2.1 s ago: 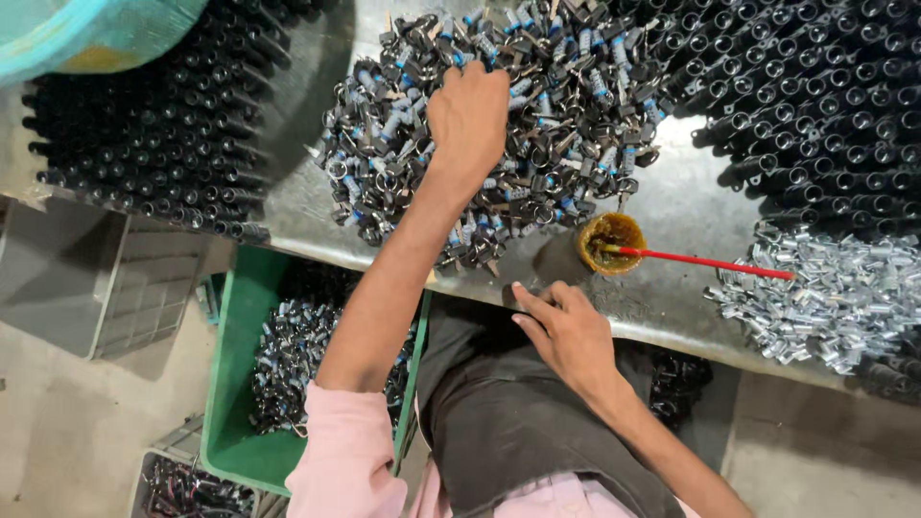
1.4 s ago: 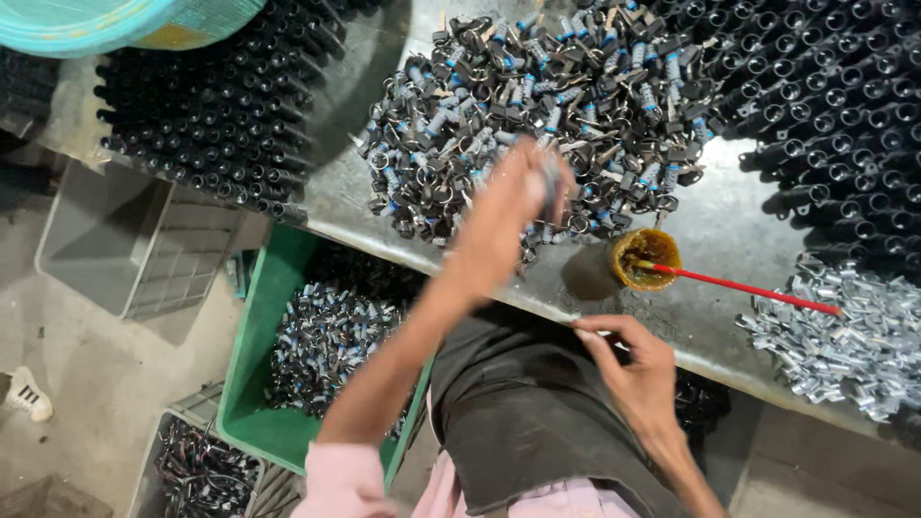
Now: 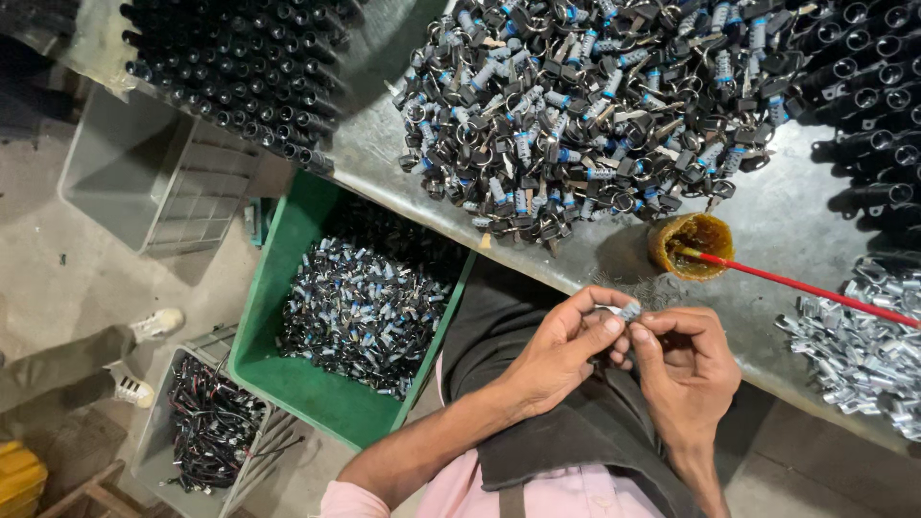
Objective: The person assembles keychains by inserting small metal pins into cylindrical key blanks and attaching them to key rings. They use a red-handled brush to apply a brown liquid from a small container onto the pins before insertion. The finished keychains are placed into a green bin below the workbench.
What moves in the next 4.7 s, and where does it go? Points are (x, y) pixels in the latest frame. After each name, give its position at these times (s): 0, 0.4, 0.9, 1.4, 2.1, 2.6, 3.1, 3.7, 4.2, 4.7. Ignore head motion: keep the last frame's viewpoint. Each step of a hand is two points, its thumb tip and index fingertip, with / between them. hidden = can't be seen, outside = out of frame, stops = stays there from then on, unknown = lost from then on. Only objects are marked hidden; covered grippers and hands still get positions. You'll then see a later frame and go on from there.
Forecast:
red-handled brush: (803, 286) (803, 286) (803, 286) (820, 312) (832, 253) stops
grey and blue lock cylinder with keys: (622, 317) (627, 316) (632, 301) (639, 272) hidden hidden hidden hidden hidden hidden
grey and blue lock cylinder with keys: hidden hidden hidden hidden hidden hidden (583, 201) (638, 315) (641, 318) (643, 326)
left hand: (613, 319)/(628, 307) (615, 320)/(631, 310) (617, 307)/(628, 296) (627, 263)/(638, 261) (491, 286)/(489, 270) (617, 230)/(605, 221) (593, 216)/(584, 202) (635, 323)/(646, 308) (636, 323)/(647, 312) (636, 329)/(651, 323)
right hand: (641, 329)/(654, 323) (639, 333)/(651, 326) (747, 313)/(783, 296) (831, 317)/(824, 310) (598, 311)/(602, 280) (588, 306)/(595, 294) (636, 328)/(647, 325) (648, 334)/(665, 329) (655, 336)/(669, 332) (652, 345)/(678, 335)

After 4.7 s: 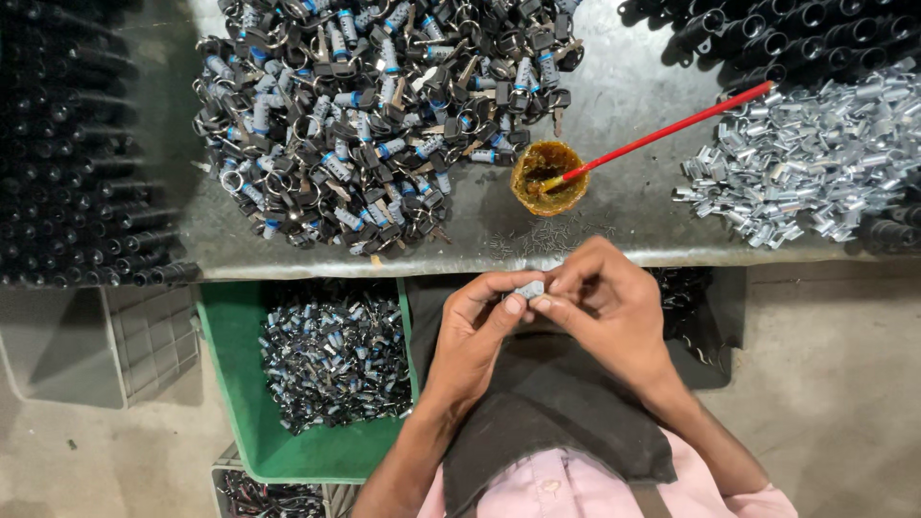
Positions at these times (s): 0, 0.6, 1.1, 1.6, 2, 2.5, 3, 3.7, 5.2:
red-handled brush: (656, 135) (646, 186) (661, 209) (653, 147) stops
grey and blue lock cylinder with keys: (527, 292) (507, 247) (491, 258) hidden hidden hidden hidden hidden hidden
grey and blue lock cylinder with keys: hidden hidden hidden hidden hidden (390, 280) (428, 288) (491, 403) (471, 305)
left hand: (519, 300)/(535, 284) (493, 251)/(502, 240) (466, 277)/(486, 253) (360, 299)/(352, 289) (431, 152)/(418, 147) (385, 272)/(419, 256) (432, 292)/(446, 268) (531, 389)/(550, 327) (467, 319)/(477, 288)
right hand: (545, 305)/(561, 284) (644, 190)/(648, 175) (643, 219)/(645, 206) (489, 287)/(481, 257) (495, 289)/(481, 264) (503, 285)/(476, 266) (491, 294)/(484, 280) (563, 318)/(552, 315) (499, 317)/(506, 304)

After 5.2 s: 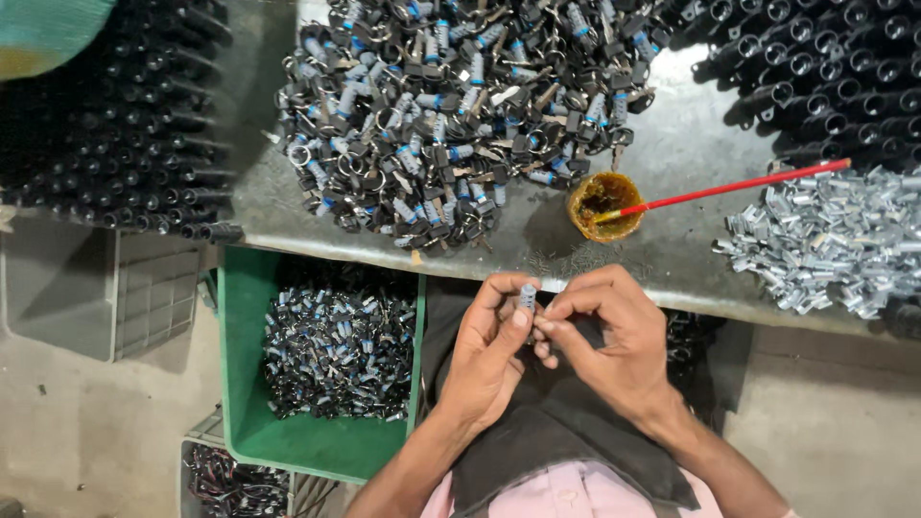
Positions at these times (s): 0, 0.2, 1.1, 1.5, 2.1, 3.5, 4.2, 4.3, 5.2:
red-handled brush: (722, 189) (722, 189) (689, 216) (737, 258) (713, 241) stops
grey and blue lock cylinder with keys: (527, 302) (532, 306) (544, 252) (560, 244) hidden hidden hidden hidden hidden
grey and blue lock cylinder with keys: hidden hidden hidden hidden hidden (476, 283) (509, 273) (507, 272) (535, 297)
left hand: (522, 314)/(533, 288) (528, 316)/(536, 295) (533, 258)/(539, 248) (542, 246)/(556, 241) (448, 286)/(430, 284) (489, 283)/(500, 276) (523, 267)/(519, 255) (517, 271)/(514, 251) (527, 305)/(536, 288)
right hand: (551, 318)/(561, 307) (551, 318)/(561, 308) (691, 217)/(697, 209) (748, 242)/(738, 246) (554, 305)/(549, 276) (533, 264)/(535, 255) (563, 268)/(564, 268) (568, 272)/(570, 272) (552, 309)/(557, 297)

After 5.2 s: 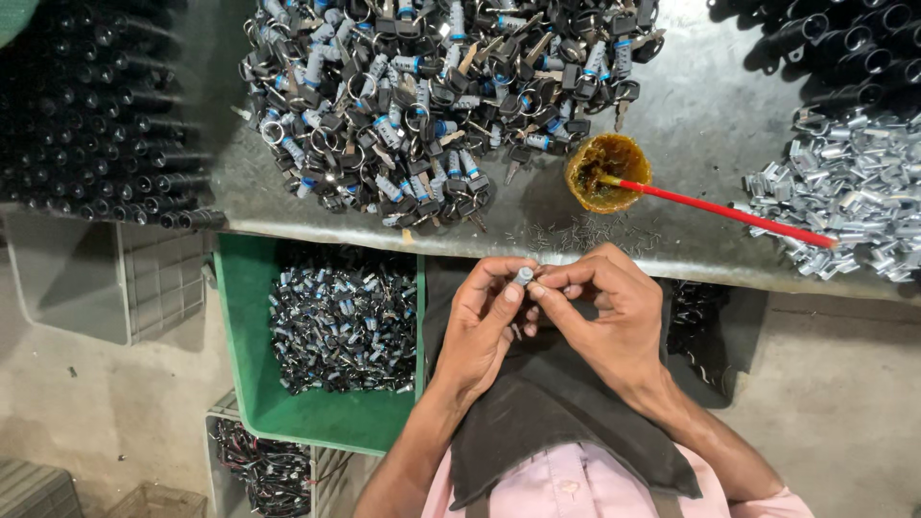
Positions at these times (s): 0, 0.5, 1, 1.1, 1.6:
red-handled brush: (717, 209) (717, 209) (769, 219) (759, 232) (712, 215)
grey and blue lock cylinder with keys: (524, 279) (540, 296) (556, 215) (559, 217) hidden
left hand: (515, 288)/(525, 269) (529, 296)/(549, 278) (537, 221)/(554, 214) (538, 220)/(557, 215) (414, 333)/(419, 317)
right hand: (541, 292)/(546, 279) (578, 293)/(605, 235) (760, 213)/(759, 209) (764, 222)/(764, 217) (587, 289)/(581, 261)

